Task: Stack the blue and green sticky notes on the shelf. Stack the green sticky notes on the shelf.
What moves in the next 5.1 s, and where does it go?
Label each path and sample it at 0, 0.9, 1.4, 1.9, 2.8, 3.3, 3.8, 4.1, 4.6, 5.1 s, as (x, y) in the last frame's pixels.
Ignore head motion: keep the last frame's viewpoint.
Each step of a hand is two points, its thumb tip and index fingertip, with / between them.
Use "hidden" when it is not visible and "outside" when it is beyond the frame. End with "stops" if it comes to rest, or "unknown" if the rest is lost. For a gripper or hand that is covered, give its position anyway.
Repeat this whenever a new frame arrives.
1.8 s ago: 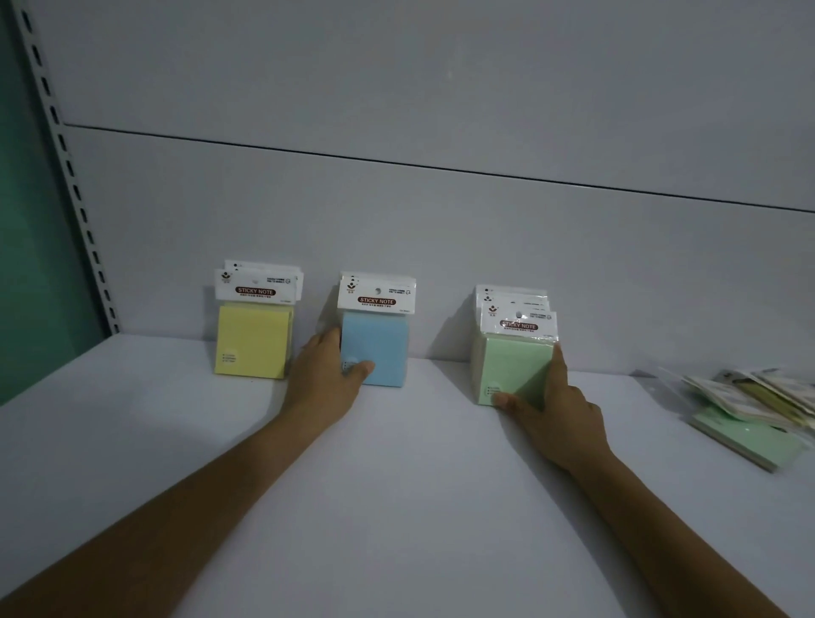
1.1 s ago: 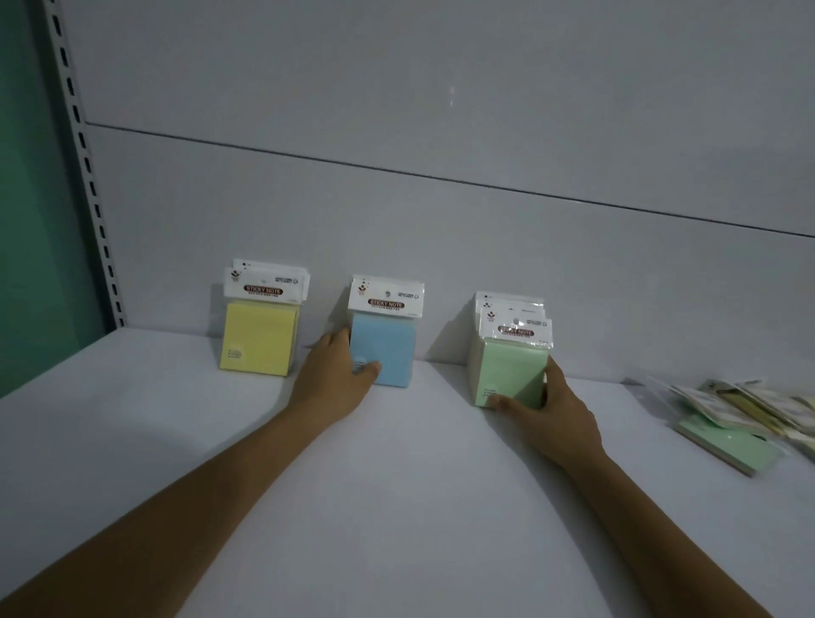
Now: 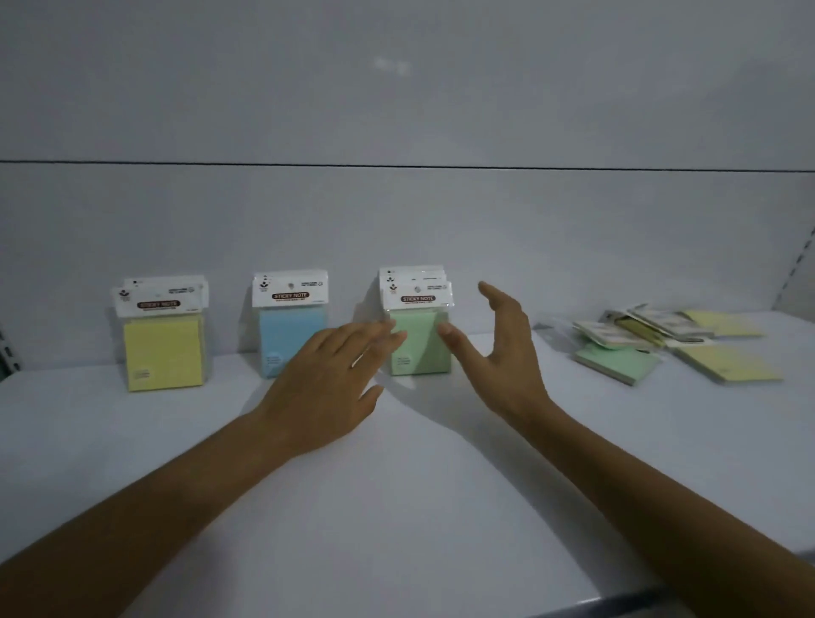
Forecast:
green sticky note pack: (616, 362) (616, 362) (615, 367) (602, 368) (586, 334) (581, 336) (532, 358) (436, 361) (394, 364) (418, 338)
green sticky note pack: (669, 322) (669, 322) (667, 321) (680, 307) (650, 313) (650, 310) (625, 298) (521, 323) (442, 338) hidden
left hand: (380, 385)/(394, 331) (667, 385)/(642, 357) (641, 364)/(621, 361) (629, 359)/(604, 327) (603, 350)/(606, 322) (608, 348)/(582, 333) (550, 377)/(531, 365) (431, 382)/(426, 390) (391, 383)/(382, 367) (406, 348)/(386, 329)
right hand: (443, 321)/(482, 277) (681, 318)/(684, 286) (663, 327)/(669, 324) (678, 310)/(668, 299) (655, 327)/(645, 317) (667, 365)/(675, 348) (625, 309)/(627, 306) (534, 334)/(520, 313) (444, 347)/(459, 346) (448, 330)/(451, 333)

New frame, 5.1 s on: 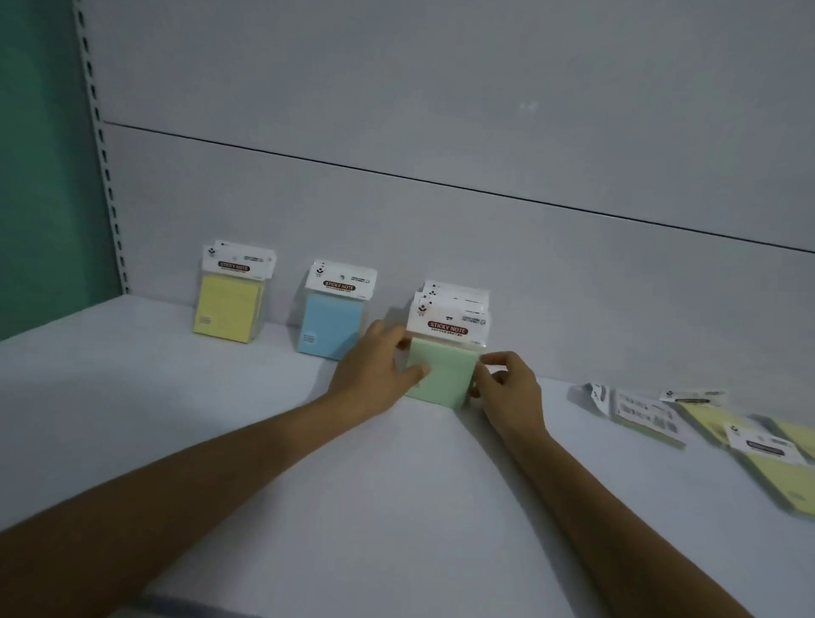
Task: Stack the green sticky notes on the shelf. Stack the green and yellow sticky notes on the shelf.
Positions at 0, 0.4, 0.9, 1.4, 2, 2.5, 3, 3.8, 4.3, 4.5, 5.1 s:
green sticky note pack: (643, 414) (643, 414) (643, 414) (643, 414) (643, 414) (643, 414) (675, 444) (674, 444) (668, 387) (653, 405) (700, 426)
yellow sticky note pack: (779, 471) (779, 471) (779, 471) (779, 471) (779, 471) (779, 471) (749, 458) (765, 476) (768, 477) (779, 466) (781, 463)
left hand: (427, 361)/(414, 338) (434, 361)/(414, 325) (437, 368)/(424, 325) (436, 341)/(407, 295) (481, 411)/(504, 361) (707, 463)/(681, 400) (719, 451)/(705, 438) (741, 485)/(685, 449) (673, 377)/(699, 385) (686, 409)/(677, 396) (729, 440)/(734, 427)
right hand: (475, 357)/(479, 361) (430, 380)/(456, 344) (431, 380)/(456, 340) (436, 379)/(464, 339) (505, 370)/(511, 361) (741, 430)/(737, 413) (766, 473)/(767, 458) (788, 478)/(808, 471) (790, 478)/outside (796, 472)/outside (814, 463)/(792, 454)

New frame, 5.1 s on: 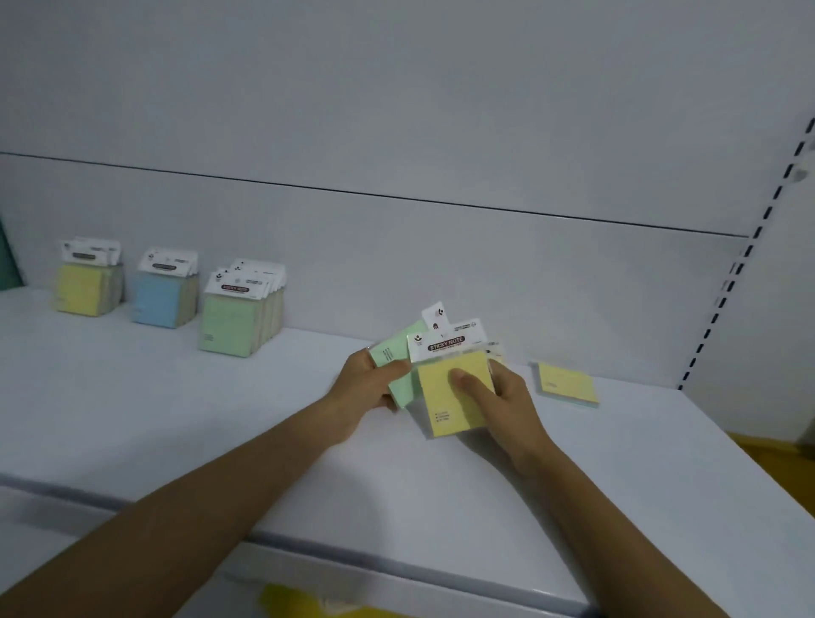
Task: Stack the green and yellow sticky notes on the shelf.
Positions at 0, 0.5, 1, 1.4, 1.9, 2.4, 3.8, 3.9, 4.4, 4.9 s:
green sticky note pack: (401, 357) (268, 358) (127, 347) (197, 318) (230, 320) stops
yellow sticky note pack: (455, 382) (330, 355) (183, 327) (258, 294) (289, 331) (176, 290) (88, 281) (88, 282) (76, 281) (76, 281)
left hand: (408, 364)/(413, 353) (269, 354)/(274, 347) (127, 348)/(128, 336) (190, 317)/(195, 310) (225, 327)/(210, 309) (129, 281)/(156, 300) (71, 300)/(82, 288) (71, 301)/(82, 288) (49, 287)/(36, 254) (125, 305)/(132, 268)
right hand: (456, 375)/(450, 372) (329, 342)/(328, 345) (178, 310)/(181, 312) (244, 280)/(248, 285) (278, 318)/(278, 324) (169, 304)/(168, 286) (79, 298)/(100, 300) (78, 297)/(99, 299) (63, 311)/(102, 298) (131, 333)/(149, 319)

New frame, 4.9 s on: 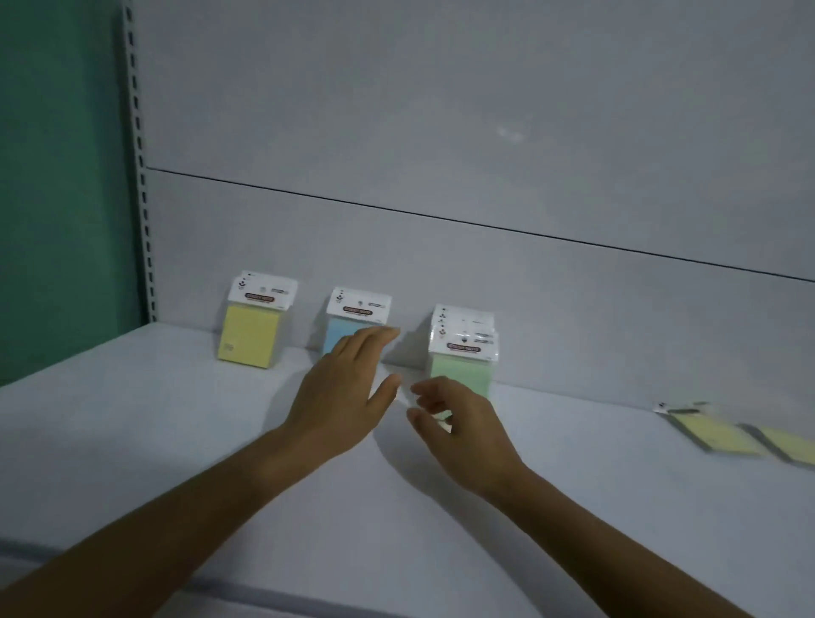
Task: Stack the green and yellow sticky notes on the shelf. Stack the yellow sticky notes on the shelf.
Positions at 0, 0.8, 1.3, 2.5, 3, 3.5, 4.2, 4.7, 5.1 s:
yellow sticky note pack: (708, 431) (708, 431) (704, 443) (692, 427) (689, 426) (683, 421) (535, 430) (265, 360) (229, 342)
yellow sticky note pack: (788, 445) (788, 445) (790, 448) (774, 450) (784, 446) (750, 433) (581, 435) (315, 374) (266, 352)
left hand: (401, 370)/(398, 324) (813, 491)/(753, 437) (744, 456)/(684, 432) (715, 422)/(703, 414) (709, 421)/(707, 412) (723, 431)/(706, 420) (567, 436)/(582, 423) (268, 368)/(265, 347) (219, 330)/(220, 319)
right hand: (411, 404)/(412, 384) outside (808, 456)/outside (790, 452)/outside outside (785, 459)/(793, 449) (616, 459)/(613, 429) (315, 390)/(331, 367) (257, 362)/(276, 347)

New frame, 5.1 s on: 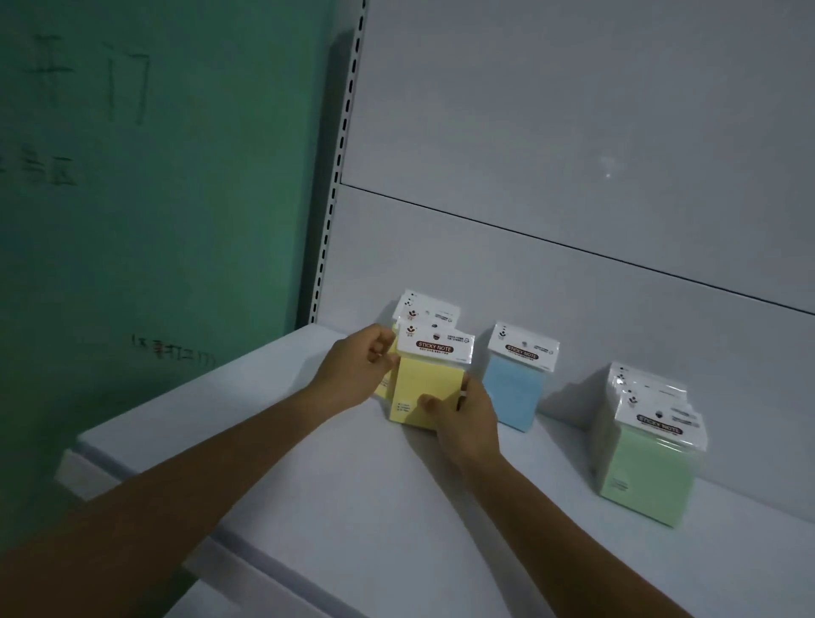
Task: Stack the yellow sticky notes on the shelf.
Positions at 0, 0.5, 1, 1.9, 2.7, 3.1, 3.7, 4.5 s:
yellow sticky note pack: (393, 362) (389, 344) hidden hidden hidden hidden hidden hidden
yellow sticky note pack: (428, 380) (414, 366) (408, 357) stops
left hand: (396, 352)/(396, 340) (391, 342)/(390, 336) (377, 358)/(377, 338) (412, 365)/(402, 332) (414, 372)/(403, 334) (406, 354)/(381, 310) (496, 401)/(473, 360) (501, 404)/(488, 382)
right hand: (427, 392)/(443, 379) (407, 372)/(433, 371) (412, 363)/(429, 370) (385, 384)/(429, 347) (396, 382)/(436, 346) (419, 388)/(447, 366) (516, 416)/(544, 393) (511, 417)/(527, 399)

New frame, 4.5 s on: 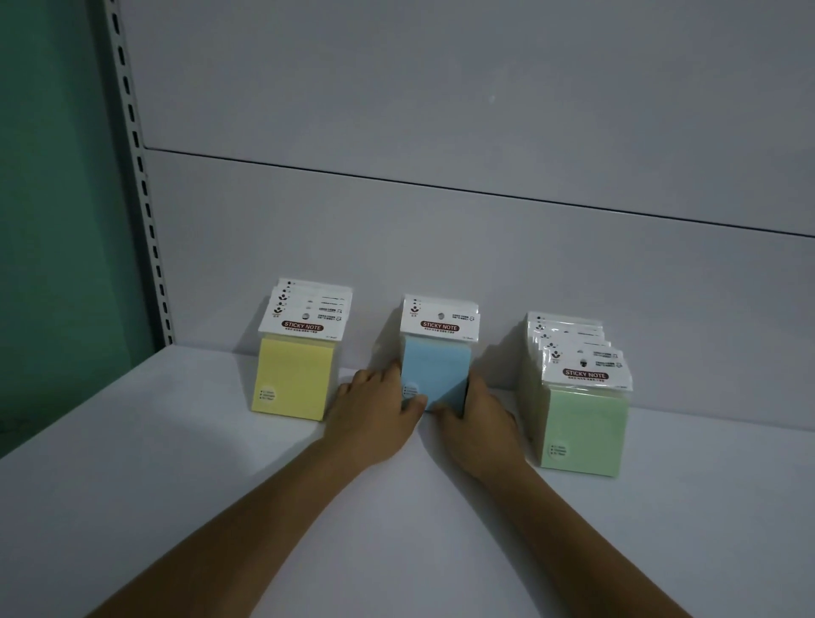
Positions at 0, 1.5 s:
left hand: (422, 390)/(404, 367) (609, 449)/(565, 368)
right hand: (436, 402)/(449, 376) (580, 424)/(576, 383)

